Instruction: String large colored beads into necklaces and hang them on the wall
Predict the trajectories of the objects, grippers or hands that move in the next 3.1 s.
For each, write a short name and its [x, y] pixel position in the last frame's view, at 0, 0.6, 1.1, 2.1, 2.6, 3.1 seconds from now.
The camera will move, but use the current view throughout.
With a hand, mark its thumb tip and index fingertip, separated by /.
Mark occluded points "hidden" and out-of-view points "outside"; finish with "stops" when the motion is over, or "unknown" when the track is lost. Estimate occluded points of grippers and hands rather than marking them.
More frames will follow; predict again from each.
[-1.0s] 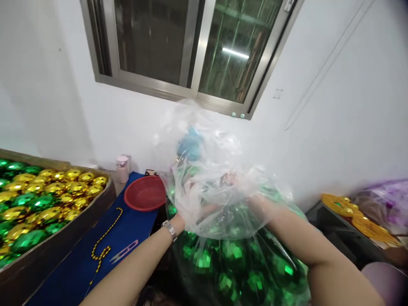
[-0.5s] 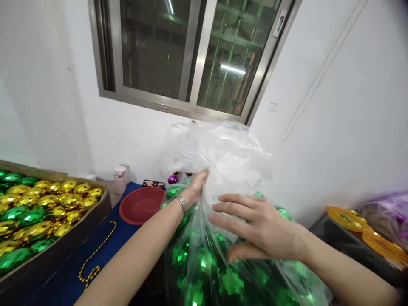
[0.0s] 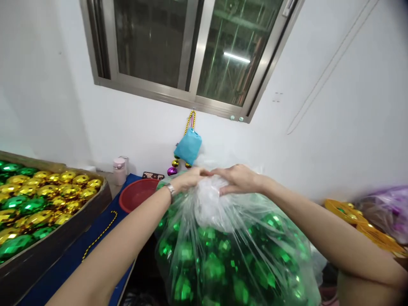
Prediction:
clear plastic bag of green beads: [233, 247] [234, 240] [226, 235] [244, 237] stops
red plastic basket: [138, 195] [138, 195] [138, 195] [131, 202] [187, 196] [230, 191]
right hand: [218, 194]/[210, 174] [238, 192]/[237, 171] [229, 193]/[233, 185] [128, 213]/[133, 211] unknown

